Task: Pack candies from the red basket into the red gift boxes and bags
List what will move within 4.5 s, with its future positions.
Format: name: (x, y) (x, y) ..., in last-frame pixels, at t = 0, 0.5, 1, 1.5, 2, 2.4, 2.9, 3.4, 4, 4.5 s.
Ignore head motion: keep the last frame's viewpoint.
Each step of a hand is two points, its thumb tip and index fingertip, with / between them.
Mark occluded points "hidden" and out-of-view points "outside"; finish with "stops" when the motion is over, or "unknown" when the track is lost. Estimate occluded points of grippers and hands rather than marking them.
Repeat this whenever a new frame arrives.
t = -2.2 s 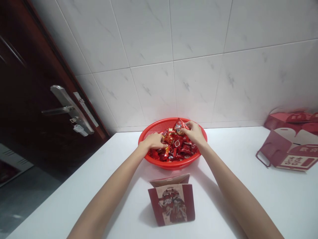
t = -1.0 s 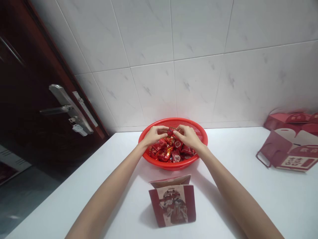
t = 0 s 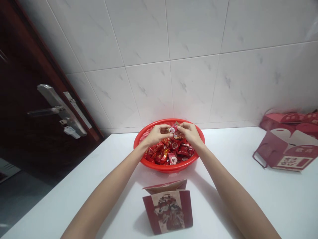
left hand: (176, 137)/(175, 131) (174, 137)/(174, 133) (155, 136)/(158, 132) (162, 139)/(163, 135) (163, 122)/(162, 124) (167, 123)/(167, 125) (161, 136)/(161, 137) (163, 132)/(163, 127) (166, 126)/(164, 123) (159, 142)/(158, 141)

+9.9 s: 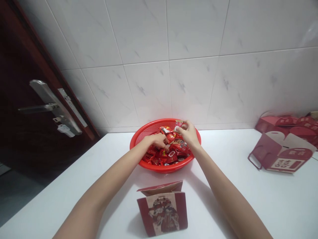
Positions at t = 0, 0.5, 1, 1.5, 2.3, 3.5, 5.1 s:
left hand: (167, 151)/(162, 148) (164, 156)/(166, 150) (165, 155)/(165, 149) (164, 141)/(169, 139) (169, 126)/(170, 123) (161, 149)/(167, 147) (159, 132)/(164, 132)

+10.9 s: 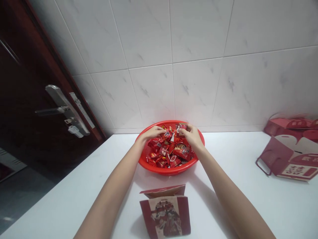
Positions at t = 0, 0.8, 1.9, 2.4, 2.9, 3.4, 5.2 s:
left hand: (169, 133)/(162, 137) (171, 129)/(172, 129) (163, 155)/(162, 151) (171, 138)/(166, 138) (170, 133)/(171, 130) (172, 136)/(169, 130) (166, 162)/(170, 156)

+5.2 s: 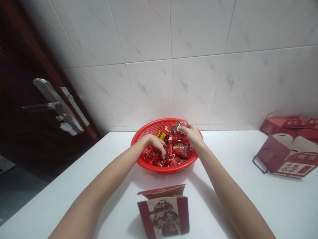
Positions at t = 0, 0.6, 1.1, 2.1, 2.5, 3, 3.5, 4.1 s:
left hand: (164, 160)/(168, 155) (162, 163)/(166, 160) (169, 135)/(169, 130) (164, 141)/(171, 129) (166, 148)/(173, 140) (165, 150)/(169, 145) (168, 148)/(171, 147) (173, 142)/(166, 142)

